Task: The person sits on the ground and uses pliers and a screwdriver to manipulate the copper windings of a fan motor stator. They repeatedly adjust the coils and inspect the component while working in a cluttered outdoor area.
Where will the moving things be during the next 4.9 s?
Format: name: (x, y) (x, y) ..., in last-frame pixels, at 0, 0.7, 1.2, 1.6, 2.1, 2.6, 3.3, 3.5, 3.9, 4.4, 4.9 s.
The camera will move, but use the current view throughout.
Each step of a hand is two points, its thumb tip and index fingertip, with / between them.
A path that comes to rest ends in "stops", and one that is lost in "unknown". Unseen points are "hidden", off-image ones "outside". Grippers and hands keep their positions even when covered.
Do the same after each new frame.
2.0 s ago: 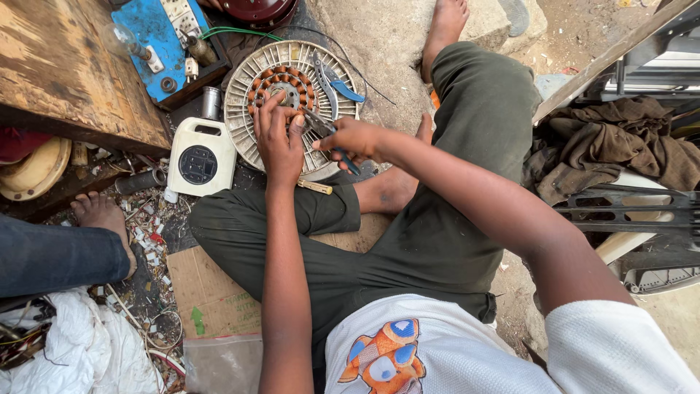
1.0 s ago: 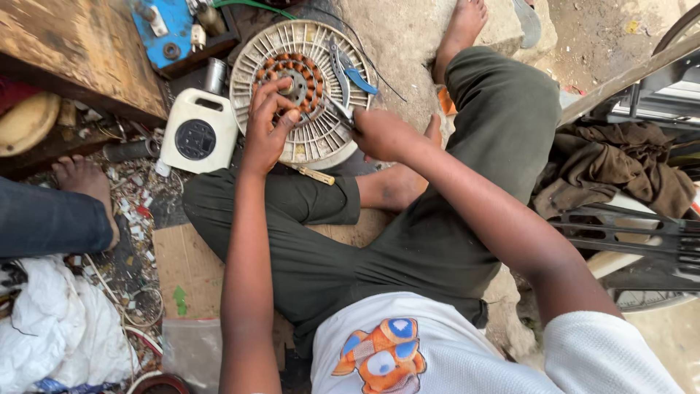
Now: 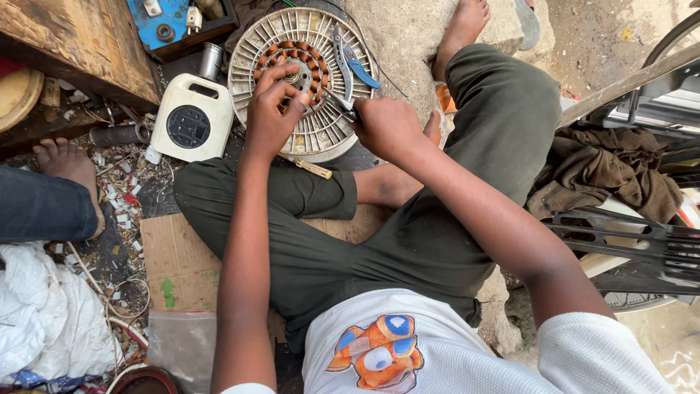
copper-wound fan motor stator: (292, 76) (294, 74) (298, 66) (310, 65) (310, 70) (310, 70) (310, 70) (317, 75) (315, 71) (312, 73) (310, 68)
teal-handled pliers: (346, 105) (340, 107) (333, 106) (322, 119) (324, 140) (334, 141) (334, 141) (333, 154) (333, 135) (342, 118) (340, 106)
left hand: (306, 98)/(297, 101) (302, 75)/(275, 74) (283, 75)/(287, 55) (292, 64)/(306, 59) (271, 104)/(264, 89) (313, 145)/(314, 153) (257, 75)/(265, 85) (289, 43)/(283, 25) (289, 50)/(288, 29) stops
right hand: (354, 126)/(365, 122) (364, 123)/(365, 120) (353, 130)/(360, 126) (335, 137)/(345, 135) (322, 152)/(322, 143) (323, 141)/(323, 146) (318, 143)/(325, 158) (324, 137)/(319, 152) (316, 146)/(324, 156) (365, 139)/(360, 122) (343, 128)/(350, 106)

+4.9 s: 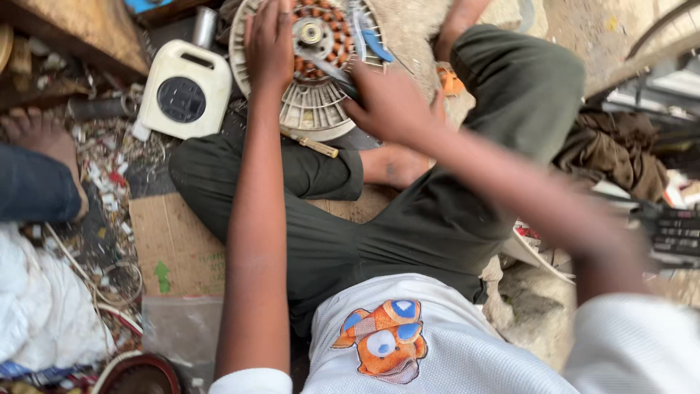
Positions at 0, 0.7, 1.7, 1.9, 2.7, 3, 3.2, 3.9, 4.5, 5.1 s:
copper-wound fan motor stator: (315, 39) (318, 59) (318, 59) (313, 45) (320, 42) stops
teal-handled pliers: (343, 82) (368, 134) stops
long yellow-handled screwdriver: (304, 141) (304, 141) (366, 161) (363, 151) (371, 151) (368, 152) (369, 155) (369, 153) stops
left hand: (289, 22)/outside (213, 101)/(219, 93) (280, 71)/(265, 53) (321, 26)/(305, 5) (307, 18)/(310, 15) (306, 17)/(312, 12) (307, 17)/(311, 12) (305, 21)/(299, 36) (306, 21)/(304, 36) (302, 20)/(304, 30)
right hand: (349, 103)/(357, 80) (323, 156)/(326, 141) (385, 191)/(383, 169) (386, 188)/(381, 165) (395, 186)/(386, 167) (395, 188)/(385, 170) (393, 187)/(383, 171) (395, 184)/(383, 169) stops

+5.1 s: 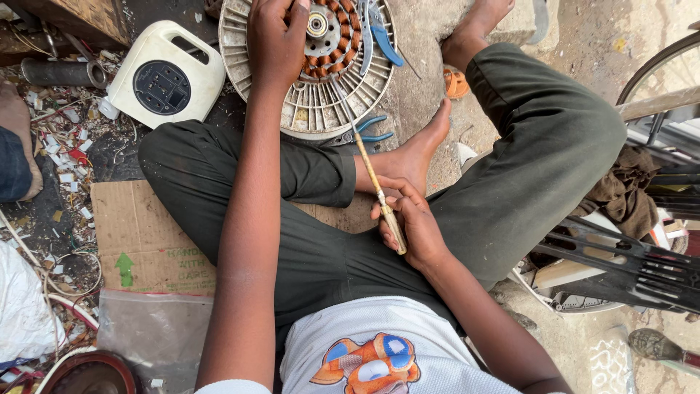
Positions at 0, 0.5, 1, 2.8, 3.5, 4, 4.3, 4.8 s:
copper-wound fan motor stator: (322, 35) (319, 40) (320, 36) (324, 35) (327, 27) (319, 22) stops
long yellow-handled screwdriver: (366, 162) (363, 168) (347, 163) (369, 168) (380, 148) (366, 156) stops
left hand: (302, 1)/(303, 13) (302, 3)/(303, 3) (301, 2)/outside (295, 6)/outside (332, 65)/(323, 54) (320, 61)/(318, 46) (315, 59)/(312, 48) (309, 62)/(302, 51)
right hand: (392, 201)/(376, 179) (389, 205)/(373, 184) (361, 182)/(344, 183) (369, 198)/(364, 208) (378, 180)/(368, 189) (376, 188)/(355, 192) (372, 195)/(351, 200) (375, 194)/(354, 199)

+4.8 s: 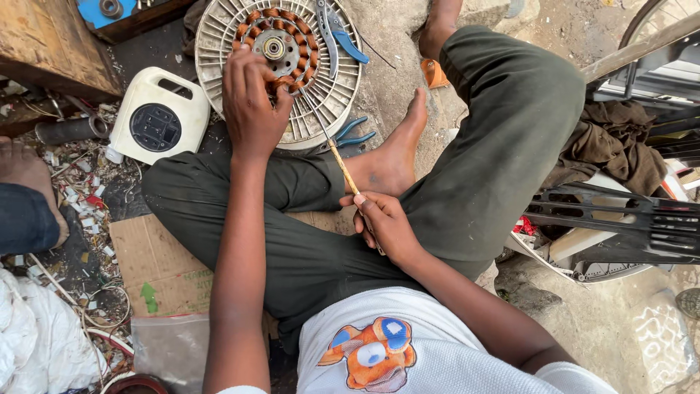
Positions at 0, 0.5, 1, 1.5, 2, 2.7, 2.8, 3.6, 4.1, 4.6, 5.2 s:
copper-wound fan motor stator: (276, 51) (277, 52) (281, 53) (276, 70) (280, 53) (279, 44) (280, 47) (281, 49) (271, 28) (221, 33) (268, 51)
long yellow-handled screwdriver: (342, 167) (331, 171) (342, 154) (327, 150) (332, 134) (293, 146) (298, 142) (289, 135) (380, 151) (362, 154) (359, 152)
left hand: (276, 86)/(266, 78) (286, 77)/(260, 35) (286, 81)/(264, 41) (286, 80)/(257, 44) (305, 89)/(261, 43) (290, 79)/(253, 30) (291, 83)/(255, 32) (285, 87)/(253, 26) (281, 51)/(253, 12) (212, 19)/(216, 21) (256, 53)/(250, 46)
right hand: (359, 197)/(342, 206) (338, 185)/(328, 202) (338, 163)/(342, 195) (341, 145)/(342, 176) (336, 141)/(332, 172) (288, 128)/(281, 139) (293, 133)/(287, 147) (285, 121)/(279, 137) (361, 166)/(356, 178) (357, 171)/(349, 183) (360, 166)/(346, 181)

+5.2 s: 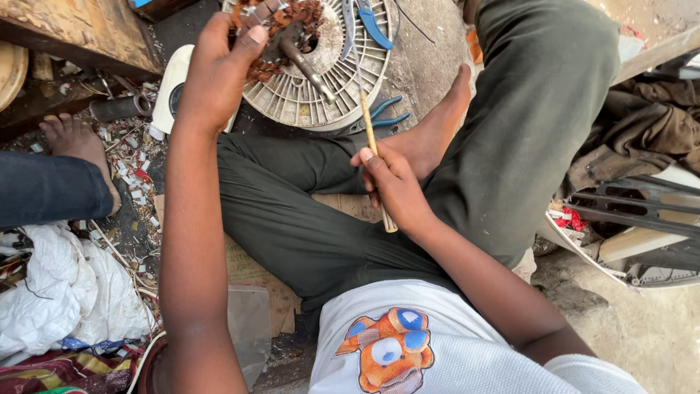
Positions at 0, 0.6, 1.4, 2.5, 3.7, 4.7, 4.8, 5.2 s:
copper-wound fan motor stator: (273, 30) (277, 29) (293, 47) (263, 51) (294, 108) (292, 106) (297, 108) (290, 115)
long yellow-handled screwdriver: (371, 137) (335, 133) (337, 69) (320, 73) stops
blue-handled metal wire stripper: (363, 25) (363, 25) (363, 25) hidden (312, 80) (320, 65) (313, 57) (282, 124)
left hand: (259, 32)/(256, 24) (264, 36)/(258, 33) (292, 59)/(276, 52) (227, 37)/(237, 46) (236, 100)/(271, 103) stops
right hand: (369, 152)/(355, 167) (348, 160)/(340, 176) (362, 101)/(356, 77) (362, 36)/(376, 20) (355, 66)/(361, 55) (339, 90)/(352, 75) (338, 98)/(348, 88) (335, 122)/(324, 115)

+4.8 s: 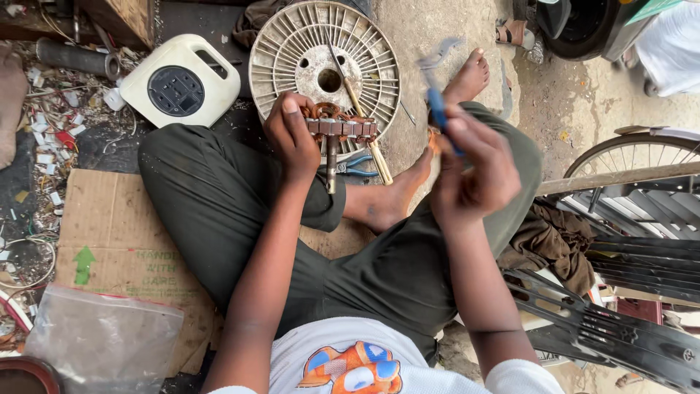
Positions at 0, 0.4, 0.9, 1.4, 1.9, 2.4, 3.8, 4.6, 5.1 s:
copper-wound fan motor stator: (337, 127) (329, 131) (336, 121) (333, 128) (341, 116) (338, 119) (338, 110) stops
blue-handled metal wire stripper: (435, 98) (366, 136) (428, 81) (388, 132) (469, 64) (497, 67) (373, 59) (385, 48) (423, 94)
right hand: (436, 135)/(448, 130) (409, 151)/(409, 142) (426, 141)/(434, 137) (440, 149)/(438, 137) (463, 140)/(468, 135) (558, 86)/(557, 74) (380, 71)/(403, 64) (389, 61)/(392, 68) (417, 122)/(416, 106)

